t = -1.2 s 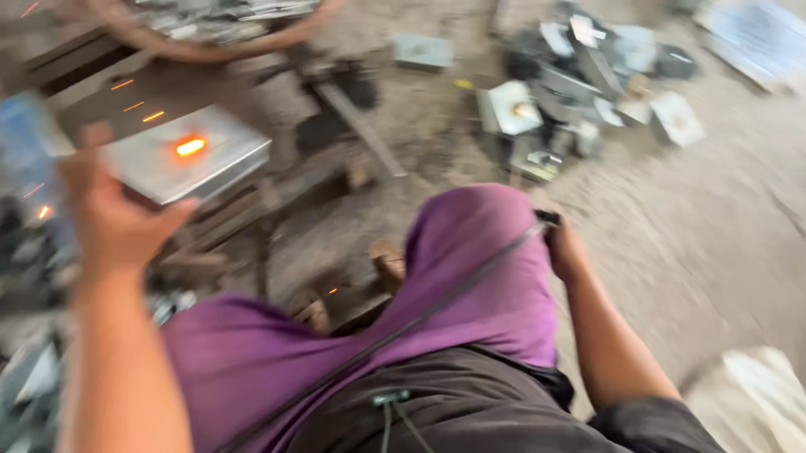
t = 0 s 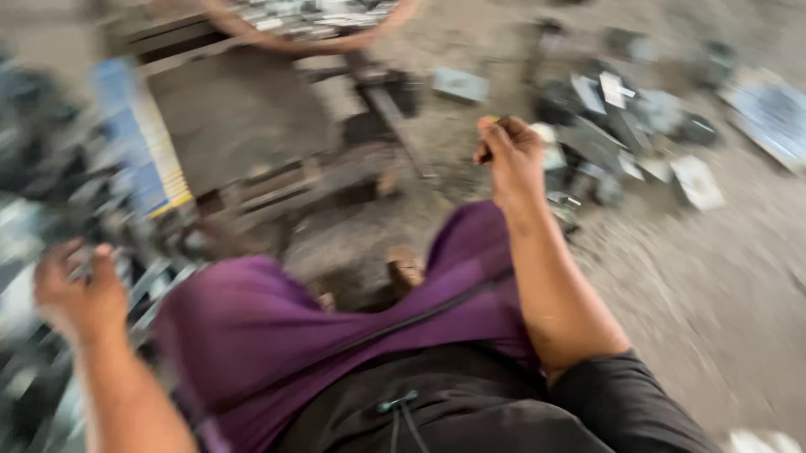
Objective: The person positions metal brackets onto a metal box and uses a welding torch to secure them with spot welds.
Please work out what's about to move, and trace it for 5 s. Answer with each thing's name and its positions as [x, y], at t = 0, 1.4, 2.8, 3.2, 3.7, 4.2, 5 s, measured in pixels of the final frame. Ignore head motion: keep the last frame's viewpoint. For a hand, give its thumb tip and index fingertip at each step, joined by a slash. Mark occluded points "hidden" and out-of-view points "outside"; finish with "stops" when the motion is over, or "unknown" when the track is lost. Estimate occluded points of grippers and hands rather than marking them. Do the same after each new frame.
shiny rectangular metal box: hidden [44, 357] [278, 163] [273, 162] [283, 198] [286, 182] [288, 174]
metal ring bracket: hidden hidden hidden outside [329, 146] [261, 147] [267, 146]
metal-handled hammer: [397, 126] [397, 126] [397, 126] [397, 126] [397, 126] [388, 110] [556, 85]
left hand: [113, 254]/[95, 250] outside/[17, 398] [423, 36]/[400, 21] [426, 5]/[399, 12] [315, 118]/[317, 121] [245, 128]/[245, 127] [253, 125]/[248, 126]
right hand: [487, 122]/[489, 140] [329, 176]/[337, 176] [347, 196]/[342, 173] [356, 177]/[350, 157] [355, 170]/[350, 151] [404, 148]/[409, 128] [516, 107]/[505, 105]

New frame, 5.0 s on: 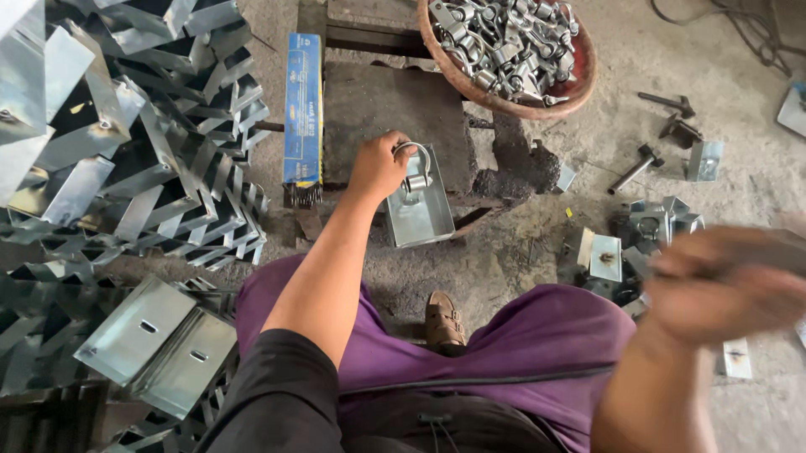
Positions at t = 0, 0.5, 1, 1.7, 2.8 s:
shiny rectangular metal box: [418, 199] [419, 189] [420, 195] [438, 187] [414, 150]
metal-handled hammer: [756, 252] [460, 220] [449, 221] [534, 236] [522, 198]
left hand: [415, 147]/[408, 146] [415, 145]/[411, 143] [417, 152]/[411, 143] [430, 170]/[442, 153] [398, 202]/[402, 175]
right hand: [705, 251]/[684, 243] [486, 271]/[483, 266] [494, 270]/[487, 277] [528, 262]/[533, 260] [532, 235]/[535, 208]

